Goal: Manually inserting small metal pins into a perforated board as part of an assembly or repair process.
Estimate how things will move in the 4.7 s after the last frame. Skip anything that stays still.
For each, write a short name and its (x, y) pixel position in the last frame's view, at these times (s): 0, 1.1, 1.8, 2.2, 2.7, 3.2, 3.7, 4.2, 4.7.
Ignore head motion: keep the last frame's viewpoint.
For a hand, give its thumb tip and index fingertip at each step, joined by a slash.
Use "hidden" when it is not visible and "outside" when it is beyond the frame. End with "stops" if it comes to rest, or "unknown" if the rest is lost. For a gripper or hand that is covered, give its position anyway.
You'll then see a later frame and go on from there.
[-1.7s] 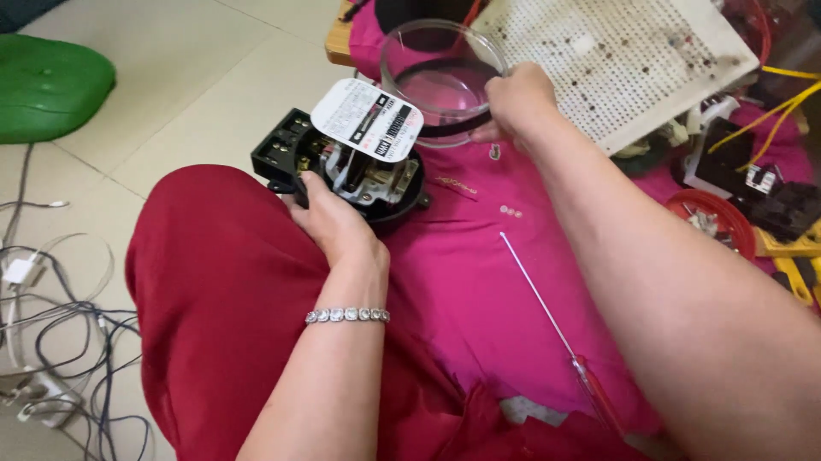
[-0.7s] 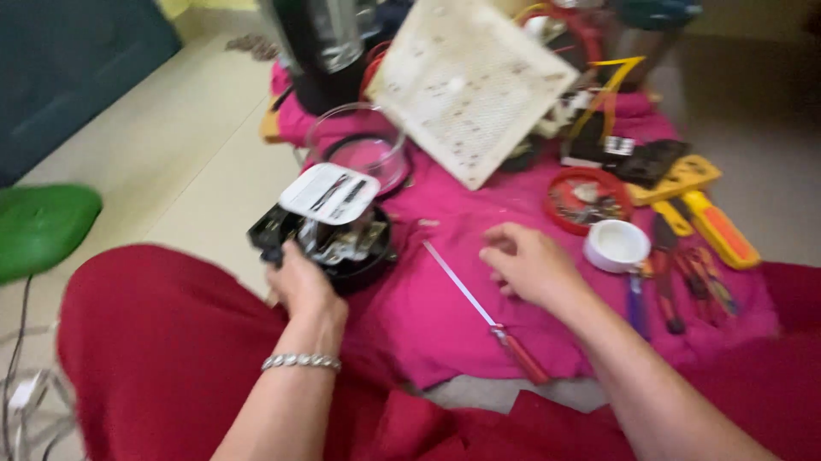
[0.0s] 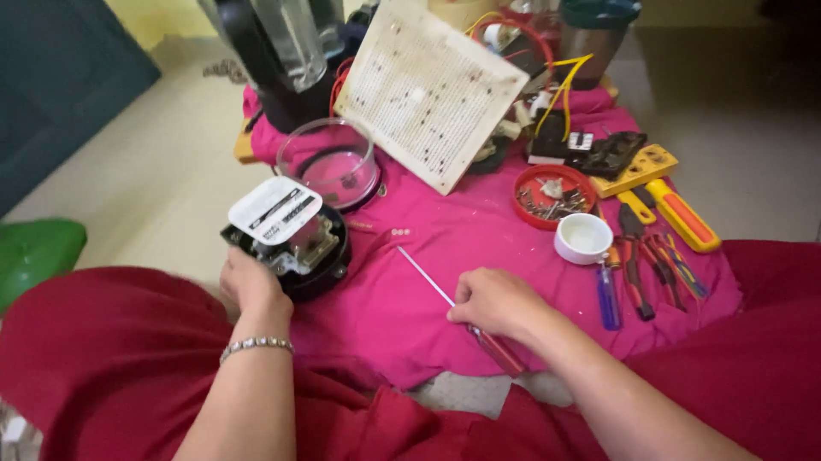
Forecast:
black electric meter with white label: (287, 241) (300, 178) (358, 193) stops
long red-handled screwdriver: (459, 311) (418, 253) (494, 264) (546, 260) (608, 256) (622, 208) (562, 148) (565, 167) (634, 267)
white perforated board: (430, 92) (430, 92) (430, 92) (430, 92) (430, 92) (430, 92) (522, 65) (564, 48) (585, 128)
left hand: (237, 237)/(251, 243) (239, 177)/(262, 184) (301, 192)/(282, 199) (307, 191)/(294, 186) (340, 142)/(328, 100) (502, 244)/(515, 217) (486, 233)/(494, 216) (480, 231)/(486, 216) (464, 198)/(488, 201)
right hand: (453, 319)/(465, 313) (444, 254)/(436, 250) (508, 265)/(507, 260) (540, 261)/(541, 258) (594, 262)/(604, 235) (586, 204)/(587, 202) (548, 113)/(558, 121) (591, 97)/(585, 101) (631, 214)/(624, 226)

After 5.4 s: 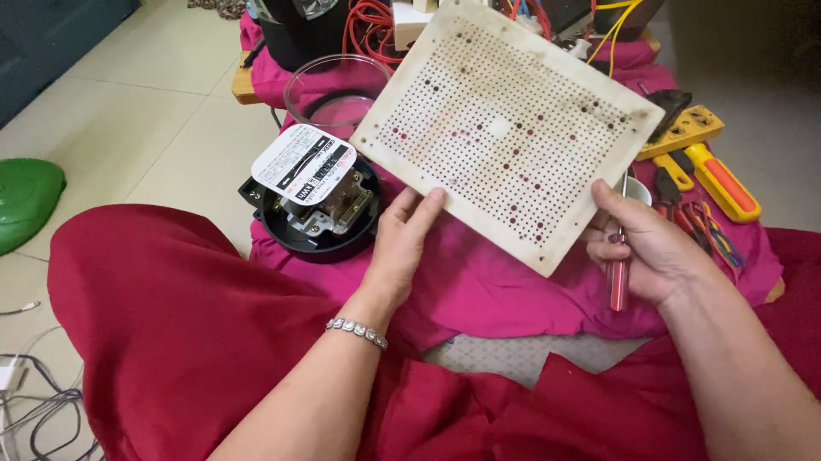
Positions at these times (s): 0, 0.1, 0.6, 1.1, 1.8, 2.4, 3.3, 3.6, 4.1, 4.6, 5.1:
long red-handled screwdriver: (621, 233) (619, 234) (612, 235) (610, 236) (605, 236) (606, 233) (604, 234) (632, 207) (684, 214) (685, 197) (661, 191)
white perforated board: (507, 134) (502, 138) (495, 137) (496, 135) (491, 133) (489, 138) (488, 137) (510, 132) (528, 213) (507, 256) (504, 244)
left hand: (438, 198)/(443, 186) (433, 197)/(442, 186) (429, 198)/(439, 182) (431, 197)/(437, 180) (427, 196)/(439, 182) (426, 193)/(440, 183) (426, 193)/(441, 183) (438, 197)/(448, 192) (418, 186)/(443, 196) (411, 212)/(431, 230) (415, 212)/(435, 229)
right hand: (599, 188)/(582, 193) (612, 174)/(589, 188) (610, 175)/(607, 208) (610, 171)/(607, 210) (603, 179)/(580, 197) (584, 204)/(575, 197) (584, 200)/(580, 198) (613, 167)/(600, 178) (655, 192)/(638, 213) (630, 223)/(655, 182) (611, 217)/(649, 181)

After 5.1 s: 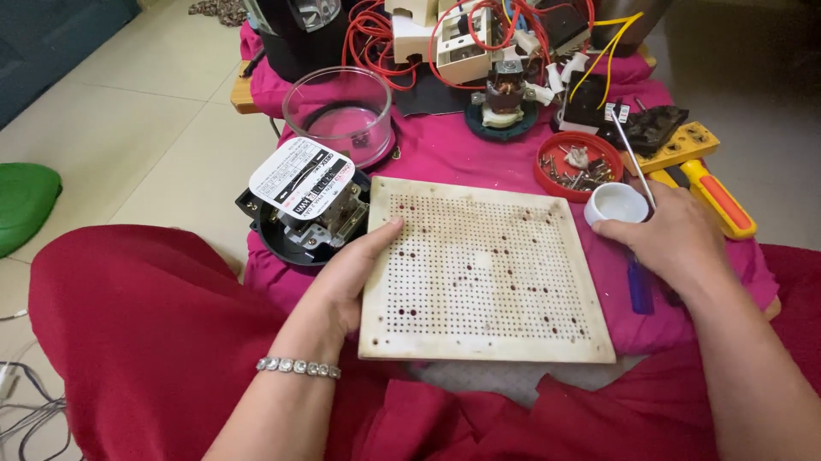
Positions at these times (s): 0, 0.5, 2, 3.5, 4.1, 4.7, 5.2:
long red-handled screwdriver: (652, 205) (646, 180) (648, 237) (576, 159) (535, 163) (450, 172) (530, 149)
white perforated board: (482, 265) (498, 263) (497, 265) stops
red lid holding screws and pins: (579, 165) (579, 165) (579, 165) (579, 165) (510, 156) (419, 153) (420, 145)
small white cup: (616, 210) (611, 185) (596, 187) stops
left hand: (395, 226)/(417, 242) (405, 227)/(426, 241) (393, 232)/(411, 249) (390, 241)/(406, 257) (405, 235)/(398, 254) (406, 236)/(401, 254) (397, 240)/(414, 255)
right hand: (600, 230)/(640, 194) (600, 205)/(625, 162) (625, 259)/(657, 247) (562, 171)/(571, 170) (527, 178)/(526, 170) (446, 182)/(445, 176) (525, 169)/(529, 150)

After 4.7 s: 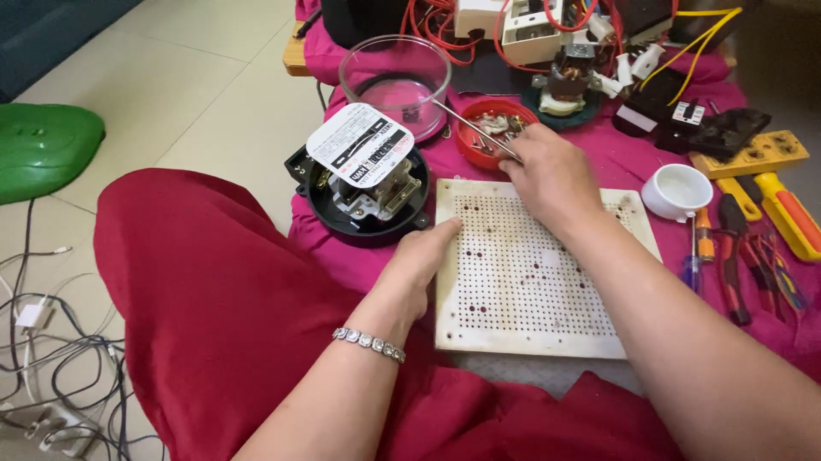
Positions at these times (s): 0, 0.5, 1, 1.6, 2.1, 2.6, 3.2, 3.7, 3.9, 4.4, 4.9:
long red-handled screwdriver: (516, 156) (601, 136) (692, 153) (641, 122) (718, 230) (731, 230) (732, 202) (723, 222) stops
white perforated board: (552, 265) (554, 263) (555, 263) (555, 261) (554, 261) (552, 264) (555, 263) (561, 261) (563, 262) (571, 250) (576, 243)
small white cup: (676, 192) (676, 192) (659, 161) (605, 129) stops
blue-handled screwdriver: (693, 266) (693, 266) (693, 266) (693, 266) (693, 266) (737, 243) (725, 235) hidden hidden hidden hidden
left hand: (460, 219)/(448, 237) (453, 221)/(465, 238) (451, 221)/(462, 239) (451, 219)/(459, 241) (452, 219)/(461, 239) (448, 221)/(459, 239) (452, 220)/(459, 240) (453, 215)/(470, 230) (453, 215)/(470, 229) (457, 208)/(475, 221) (492, 204)/(458, 178)
right hand: (506, 168)/(505, 161) (593, 162)/(597, 142) (636, 175)/(688, 152) (596, 141)/(639, 111) (703, 247)/(715, 259) (704, 247)/(726, 232) (724, 212)/(732, 206) (694, 187)/(689, 184) (655, 195)/(637, 182) (705, 204)/(686, 186) (647, 230)/(663, 209)

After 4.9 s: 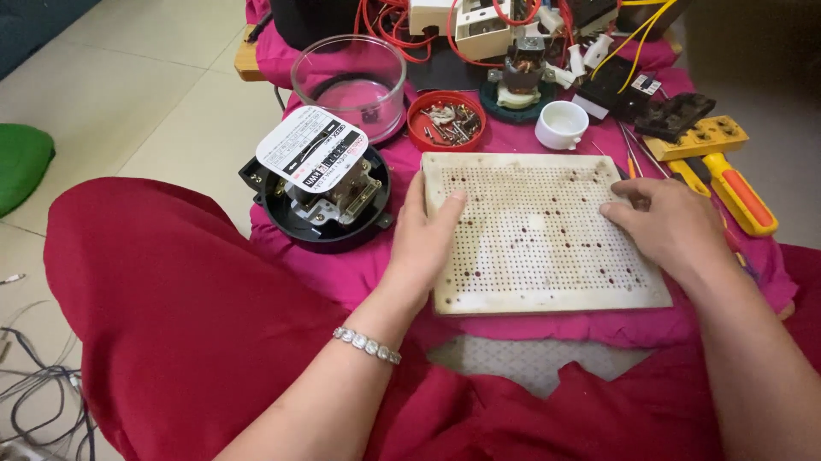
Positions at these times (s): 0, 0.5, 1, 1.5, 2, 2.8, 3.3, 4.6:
small metal pin: hidden hidden (438, 116) (478, 173) (470, 192) hidden hidden (429, 170)
left hand: (458, 198)/(425, 175) (459, 219)/(436, 176) (458, 209)/(449, 193) (455, 218)/(448, 192) (453, 221)/(441, 188) (455, 224)/(441, 193) (455, 221)/(441, 190) (460, 227)/(414, 160)
right hand: (608, 213)/(621, 192) (504, 168)/(501, 163) (456, 125)/(445, 118) (489, 185)/(482, 171) (477, 196)/(473, 188) (517, 170)/(516, 165) (483, 170)/(487, 163) (437, 177)/(435, 170)

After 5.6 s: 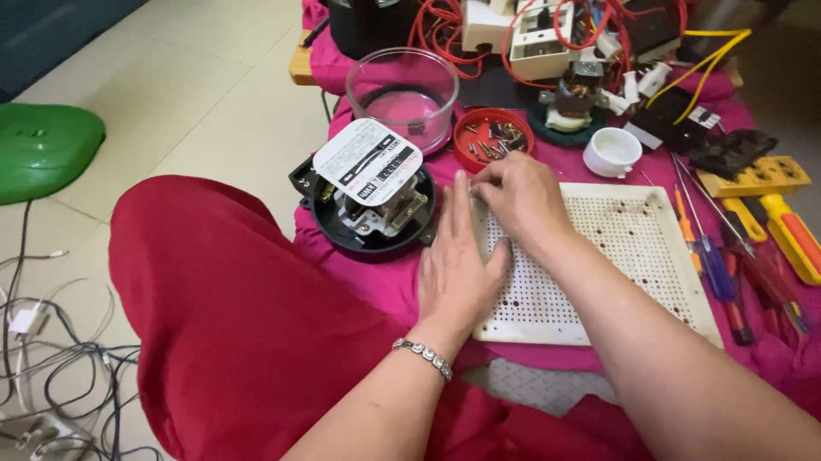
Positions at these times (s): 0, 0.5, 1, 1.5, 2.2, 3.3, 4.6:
right hand: (479, 189)/(478, 186) (475, 187)/(476, 183) (478, 181)/(476, 176) (474, 179)/(479, 177) (464, 178)/(465, 175) (652, 194)/(658, 193) (588, 217)/(590, 218)

